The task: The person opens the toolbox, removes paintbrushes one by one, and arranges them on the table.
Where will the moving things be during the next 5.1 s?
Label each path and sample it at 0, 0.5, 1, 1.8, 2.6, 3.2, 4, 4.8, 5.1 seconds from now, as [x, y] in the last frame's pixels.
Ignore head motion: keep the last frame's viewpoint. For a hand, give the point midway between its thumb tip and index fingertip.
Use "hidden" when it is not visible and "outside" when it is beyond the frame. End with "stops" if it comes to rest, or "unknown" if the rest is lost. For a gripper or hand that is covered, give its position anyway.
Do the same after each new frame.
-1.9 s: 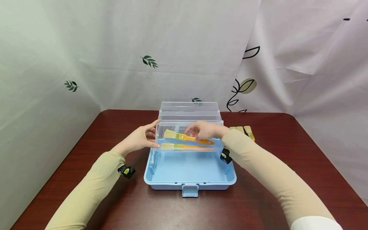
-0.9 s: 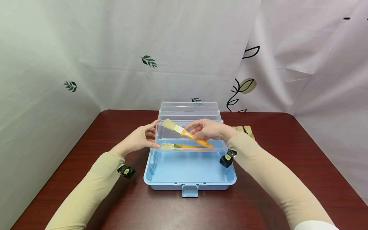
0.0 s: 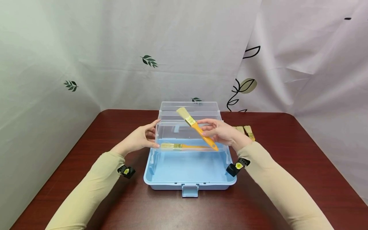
orange-handled paintbrush: [197, 128] [205, 129] [217, 128] [245, 130] [264, 138] [266, 142] [262, 143] stops
right hand: [196, 129] [204, 129] [216, 128] [245, 128] [263, 136] [268, 141] [264, 144] [265, 144] [267, 142]

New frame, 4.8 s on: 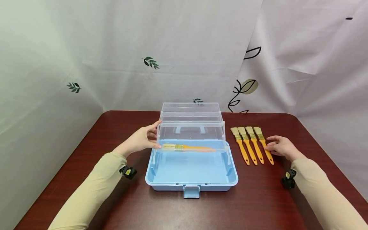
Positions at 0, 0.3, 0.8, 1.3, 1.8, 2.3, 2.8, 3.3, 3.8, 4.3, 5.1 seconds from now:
right hand: [266, 145] [268, 143] [265, 138] [254, 137] [240, 134] [223, 129] [206, 128] [192, 136] [190, 142] [189, 144] [187, 147]

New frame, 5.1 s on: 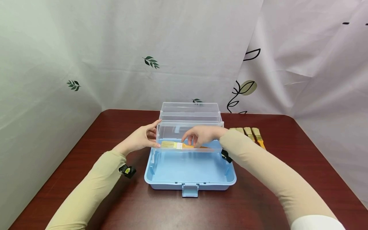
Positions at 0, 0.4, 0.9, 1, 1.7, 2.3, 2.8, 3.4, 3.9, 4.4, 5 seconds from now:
orange-handled paintbrush: [187, 147] [187, 146] [188, 146] [187, 146] [189, 145] [185, 134] [183, 126] [197, 128] [210, 132] [228, 132] [254, 130]
right hand: [186, 147] [186, 147] [187, 147] [187, 147] [188, 146] [184, 135] [183, 127] [196, 128] [209, 132] [227, 131] [254, 130]

